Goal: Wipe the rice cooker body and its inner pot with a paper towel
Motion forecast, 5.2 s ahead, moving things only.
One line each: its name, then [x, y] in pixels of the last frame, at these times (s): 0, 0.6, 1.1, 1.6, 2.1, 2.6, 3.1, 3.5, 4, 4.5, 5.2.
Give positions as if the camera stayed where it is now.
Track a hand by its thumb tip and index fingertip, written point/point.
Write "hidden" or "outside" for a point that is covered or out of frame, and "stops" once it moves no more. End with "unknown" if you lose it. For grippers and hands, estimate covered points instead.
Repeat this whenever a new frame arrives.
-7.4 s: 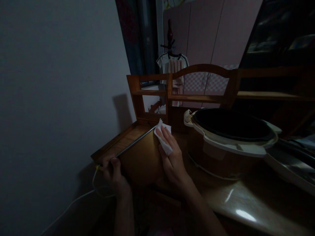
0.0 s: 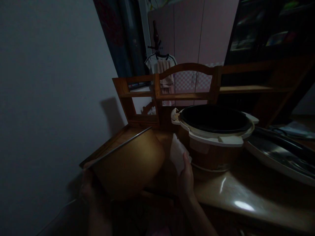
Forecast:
golden rice cooker inner pot: hidden [128, 163] [130, 165] [134, 165] [144, 155] [146, 156] [142, 159] [137, 154] [140, 150] [140, 153] [142, 156]
white paper towel: [178, 154] [161, 152] [156, 154] [156, 163] [157, 157] [168, 161] [153, 136] [149, 148] [174, 154] [152, 134] [155, 141]
right hand: [184, 155]/[178, 148] [149, 166]/[157, 143] [134, 179]/[153, 147] [146, 187]/[152, 160] [154, 181]/[148, 162] [178, 172]/[175, 156] [161, 153]/[150, 136] [156, 169]/[142, 155] [182, 152]/[179, 145] [154, 147]/[147, 130] [153, 158]/[148, 140]

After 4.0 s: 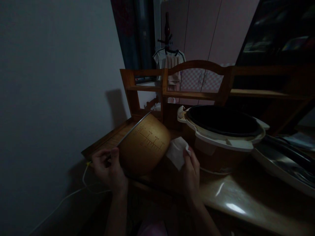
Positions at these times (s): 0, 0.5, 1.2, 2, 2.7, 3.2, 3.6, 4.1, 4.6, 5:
golden rice cooker inner pot: [144, 145] [144, 148] [146, 151] [148, 150] [145, 148] [147, 147] [148, 147] [148, 146] [146, 145] [146, 145]
white paper towel: [178, 152] [159, 129] [162, 137] [184, 138] [164, 138] [171, 148] [174, 152] [176, 153] [177, 161] [181, 157]
left hand: [117, 147]/[109, 153] [126, 148]/[116, 152] [133, 149]/[129, 154] [131, 148]/[129, 154] [123, 147]/[124, 156] [122, 147]/[123, 156] [122, 147]/[122, 158] [122, 147]/[122, 157] [119, 146]/[119, 157] [118, 145]/[119, 156]
right hand: [187, 151]/[183, 144] [160, 143]/[155, 125] [158, 154]/[155, 135] [198, 140]/[194, 131] [166, 155]/[154, 140] [175, 166]/[164, 153] [178, 169]/[169, 156] [182, 168]/[174, 156] [187, 158]/[179, 151] [188, 155]/[181, 147]

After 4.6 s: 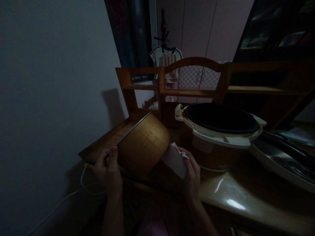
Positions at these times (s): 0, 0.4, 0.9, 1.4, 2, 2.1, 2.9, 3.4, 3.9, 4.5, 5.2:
golden rice cooker inner pot: [143, 144] [143, 144] [145, 146] [141, 146] [145, 146] [146, 146] [146, 145] [146, 145] [149, 147] stops
white paper towel: [175, 160] [179, 156] [162, 130] [162, 141] [171, 150] [171, 150] [173, 152] [177, 156] [166, 145] [171, 152] [175, 156]
left hand: [115, 146]/[116, 158] [114, 146]/[116, 156] [120, 148]/[120, 158] [117, 148]/[117, 159] [120, 148]/[120, 157] [119, 148]/[120, 158] [119, 147]/[119, 158] [121, 146]/[121, 157] [131, 146]/[129, 155] [129, 145]/[127, 154] [128, 144]/[126, 154]
right hand: [185, 156]/[177, 150] [186, 153]/[179, 146] [166, 142]/[157, 128] [164, 159]/[152, 146] [175, 166]/[166, 154] [175, 166]/[167, 155] [179, 167]/[169, 157] [183, 163]/[175, 152] [165, 162]/[158, 145] [176, 170]/[166, 159] [183, 171]/[174, 162]

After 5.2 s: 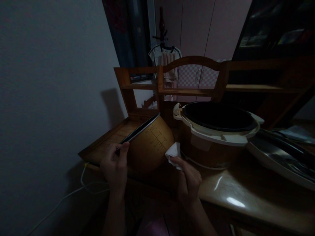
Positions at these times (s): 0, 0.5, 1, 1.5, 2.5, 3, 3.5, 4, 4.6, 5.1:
golden rice cooker inner pot: [149, 144] [147, 147] [146, 145] [145, 144] [137, 143] [134, 145] [139, 145] [137, 146] [132, 151] [131, 151]
white paper towel: [174, 154] [167, 144] [168, 150] [169, 155] [160, 158] [149, 168] [156, 179] [180, 174] [164, 127] [159, 138]
left hand: [127, 143]/[125, 153] [128, 144]/[126, 154] [127, 145]/[125, 154] [119, 144]/[120, 155] [105, 148]/[110, 145] [111, 134]/[113, 139] [121, 123]/[118, 136] [115, 142]/[117, 153] [115, 164]/[120, 169] [113, 154]/[117, 162]
right hand: [181, 169]/[172, 161] [170, 157]/[163, 143] [170, 167]/[160, 154] [172, 172]/[162, 160] [160, 178]/[151, 161] [148, 191]/[138, 175] [166, 187]/[153, 172] [191, 167]/[181, 161] [166, 137]/[162, 124] [158, 152]/[152, 136]

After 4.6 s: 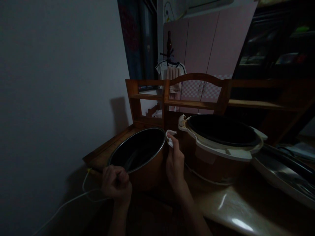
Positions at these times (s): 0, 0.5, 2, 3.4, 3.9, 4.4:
golden rice cooker inner pot: [139, 159] [138, 159] [137, 149] [144, 149] [140, 147] hidden
white paper towel: [170, 137] [165, 147] [176, 159] [168, 152] [168, 154] [168, 155]
left hand: [122, 171]/[125, 177] [121, 161]/[124, 169] [106, 141]/[109, 153] [122, 139]/[123, 147] [117, 141]/[118, 147] unknown
right hand: [171, 148]/[168, 135] [163, 162]/[160, 146] [181, 155]/[178, 151] [169, 161]/[164, 153] unknown

